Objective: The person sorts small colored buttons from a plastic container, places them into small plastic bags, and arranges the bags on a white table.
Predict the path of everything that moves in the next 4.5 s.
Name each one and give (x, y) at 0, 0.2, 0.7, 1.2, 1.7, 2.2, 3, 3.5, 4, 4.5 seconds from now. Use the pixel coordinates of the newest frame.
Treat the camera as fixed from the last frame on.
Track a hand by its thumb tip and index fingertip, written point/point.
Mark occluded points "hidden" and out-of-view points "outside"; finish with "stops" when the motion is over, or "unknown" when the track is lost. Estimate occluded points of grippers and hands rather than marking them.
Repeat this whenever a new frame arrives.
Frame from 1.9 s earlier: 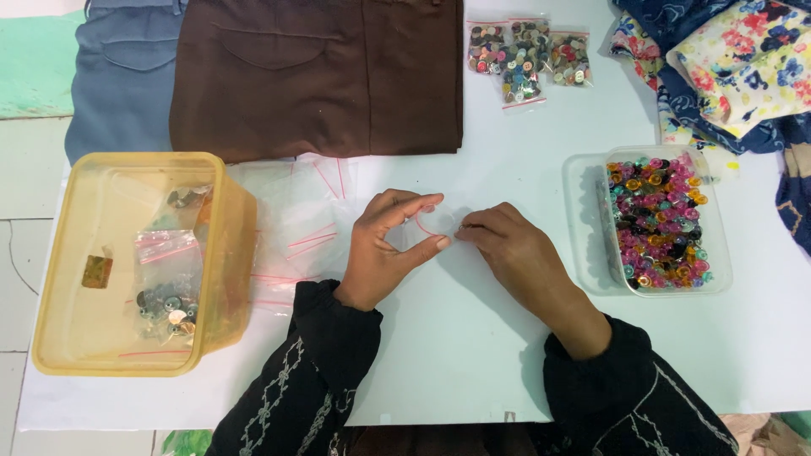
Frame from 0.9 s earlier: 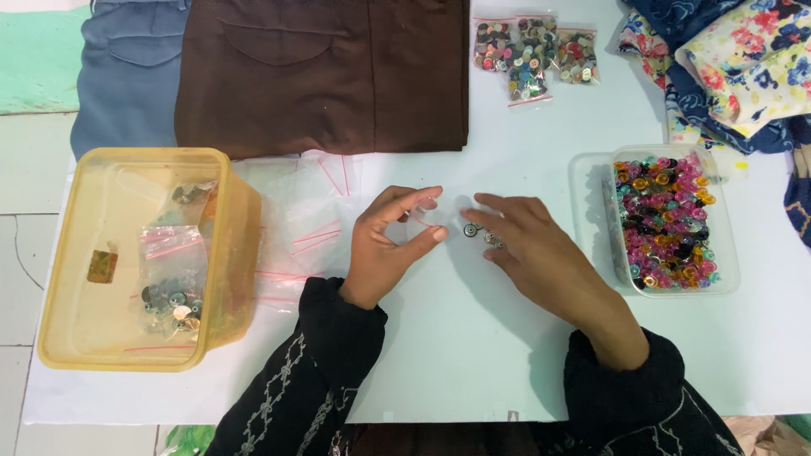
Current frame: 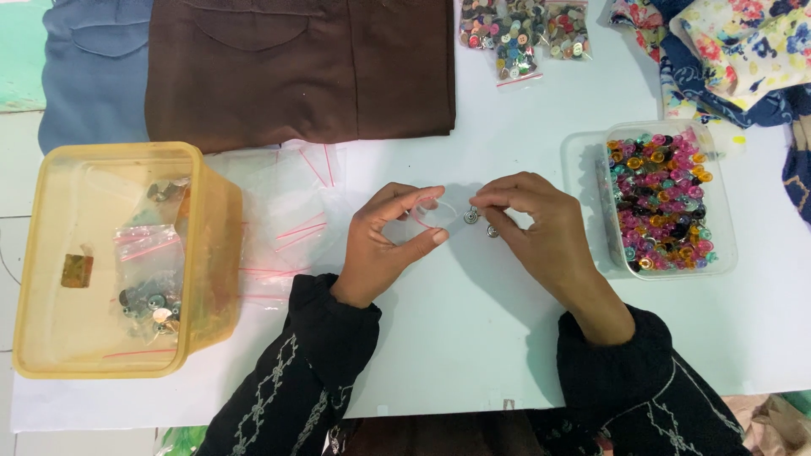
small clear zip bag with red seal: (424, 218) (428, 229) (428, 238) (402, 213) (407, 214) (430, 236) (413, 224) (415, 228) (435, 229) (465, 192)
round silver button: (492, 231) (492, 231) (492, 231) (492, 231) (492, 231) (492, 231) (477, 240) hidden hidden hidden
left hand: (447, 234)/(440, 191) (457, 243)/(451, 197) (463, 251)/(458, 205) (404, 197)/(401, 162) (421, 209)/(412, 168) (462, 252)/(456, 205) (439, 229)/(429, 186) (445, 240)/(440, 198) (408, 210)/(442, 197) (450, 232)/(446, 205)
right hand: (485, 209)/(474, 203) (483, 212)/(478, 205) (465, 228)/(452, 226) (476, 229)/(460, 224) (475, 223)/(464, 222) (488, 213)/(481, 218) (484, 236)/(472, 234) (468, 199)/(462, 179) (436, 240)/(442, 238) (447, 232)/(455, 212)

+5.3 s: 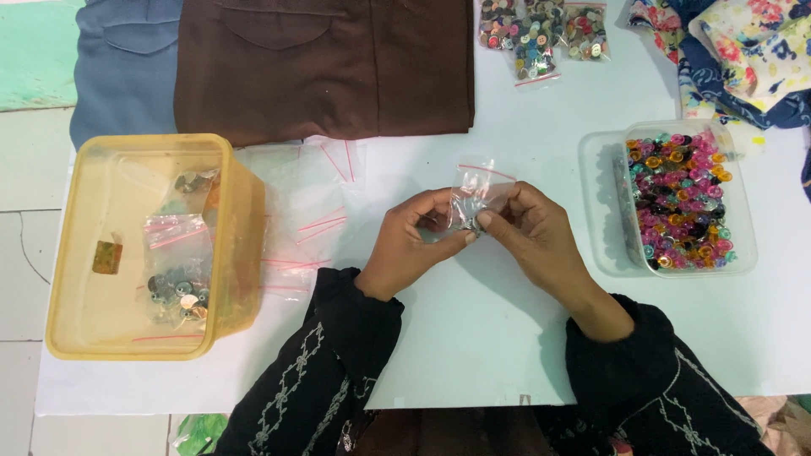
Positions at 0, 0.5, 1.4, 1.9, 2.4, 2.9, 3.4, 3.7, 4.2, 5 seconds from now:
small clear zip bag with red seal: (478, 198) (466, 223) (468, 230) (493, 201) (453, 213) (453, 216) (463, 234) (466, 232) (498, 202) (472, 195)
left hand: (474, 236)/(466, 194) (468, 219)/(466, 206) (470, 222)/(469, 218) (450, 209)/(459, 219) (441, 201)/(454, 209) (455, 203)/(460, 205) (464, 211)/(469, 209) (466, 218)/(467, 205) (453, 206)/(458, 189) (455, 213)/(451, 175)
right hand: (479, 214)/(481, 208) (486, 211)/(481, 206) (484, 219)/(481, 219) (523, 193)/(522, 190) (474, 246)/(473, 248) (484, 237)/(486, 197) (474, 229)/(476, 202) (473, 226)/(477, 203) (496, 208)/(509, 195) (511, 200)/(512, 170)

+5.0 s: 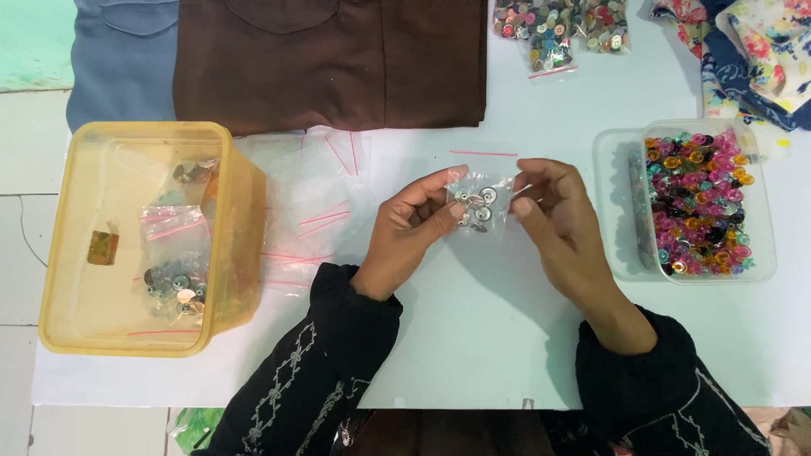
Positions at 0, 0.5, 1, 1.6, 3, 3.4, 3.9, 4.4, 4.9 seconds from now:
small clear zip bag with red seal: (480, 193) (489, 195) (526, 170) (472, 196) (484, 203) (494, 198) (497, 187) (493, 192) (487, 202)
left hand: (462, 211)/(459, 171) (481, 236)/(476, 185) (479, 225)/(474, 183) (470, 199)/(485, 192) (486, 241)/(475, 184) (486, 240)/(476, 182) (478, 224)/(475, 186) (471, 214)/(458, 164) (476, 220)/(465, 165)
right hand: (522, 200)/(524, 168) (490, 217)/(491, 223) (508, 199)/(523, 198) (510, 200)/(504, 178) (479, 220)/(481, 235) (488, 211)/(485, 229) (488, 218)/(490, 224) (487, 219)/(489, 235) (494, 213)/(498, 238)

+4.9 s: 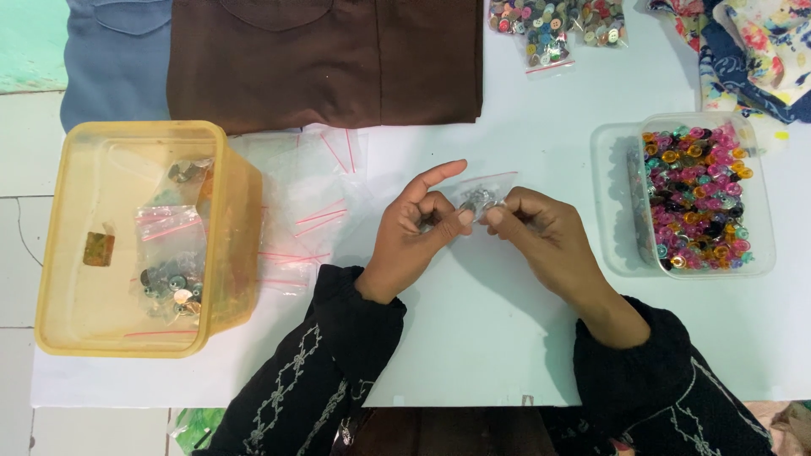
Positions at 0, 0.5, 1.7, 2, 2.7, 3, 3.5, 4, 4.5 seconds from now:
small clear zip bag with red seal: (483, 199) (477, 189) (484, 207) (474, 219) (469, 224) (477, 218) (458, 200) (453, 206) (458, 209)
left hand: (472, 217)/(461, 162) (458, 203)/(439, 149) (480, 221)/(474, 190) (465, 201)/(469, 194) (465, 203)/(467, 203) (465, 203)/(460, 189) (443, 185)/(457, 172) (456, 195)/(453, 166) (449, 190)/(453, 166)
right hand: (490, 209)/(495, 235) (477, 226)/(481, 249) (494, 203)/(489, 207) (490, 212)/(482, 216) (502, 202)/(495, 212) (497, 206)/(495, 201) (481, 231)/(469, 228) stops

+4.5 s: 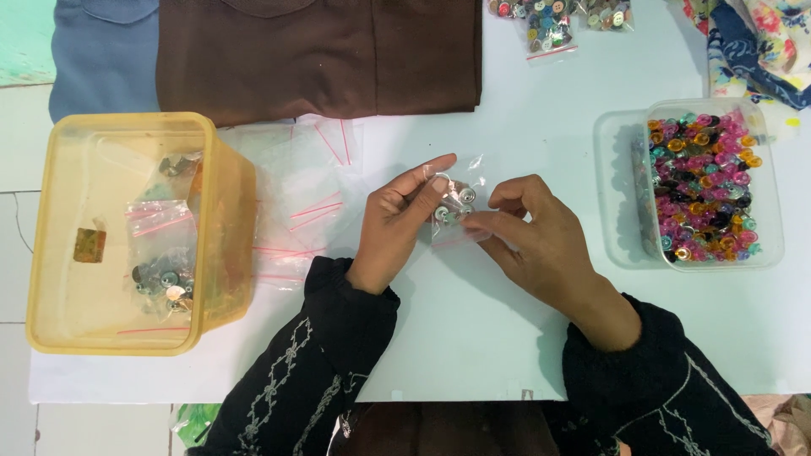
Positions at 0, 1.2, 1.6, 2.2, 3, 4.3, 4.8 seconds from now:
small clear zip bag with red seal: (455, 201) (486, 188) (476, 188) (468, 201) (121, 265) hidden hidden
left hand: (445, 182)/(450, 157) (468, 214)/(465, 168) (466, 221)/(465, 156) (453, 227)/(447, 165) (77, 256)/(118, 236) (645, 268)/(641, 160) (668, 278)/(661, 156)
right hand: (480, 227)/(470, 220) (488, 201)/(493, 179) (501, 189)/(504, 172) (495, 193)/(490, 190) (163, 272)/(135, 268) (682, 163)/(685, 134) (698, 247)/(686, 203)

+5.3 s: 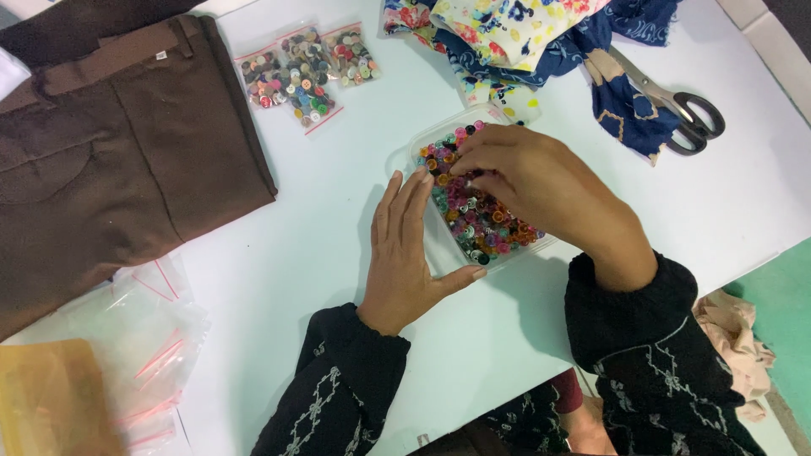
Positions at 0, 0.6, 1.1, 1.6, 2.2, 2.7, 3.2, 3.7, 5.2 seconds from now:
small bunch of teal buttons: hidden hidden hidden hidden hidden hidden hidden (439, 176) (301, 262)
left hand: (488, 270)/(431, 177) (485, 264)/(433, 179) (484, 265)/(430, 180) (481, 267)/(426, 180) (427, 190)/(443, 192) (461, 187)/(471, 169) (473, 207)/(476, 172) (455, 185)/(476, 154) (304, 264)/(306, 237)
right hand: (471, 182)/(455, 174) (486, 190)/(467, 180) (475, 179)/(457, 162) (478, 179)/(470, 169) (522, 208)/(496, 199) (507, 213)/(502, 207) (503, 229)/(493, 213) (491, 190)/(481, 176) (324, 271)/(319, 270)

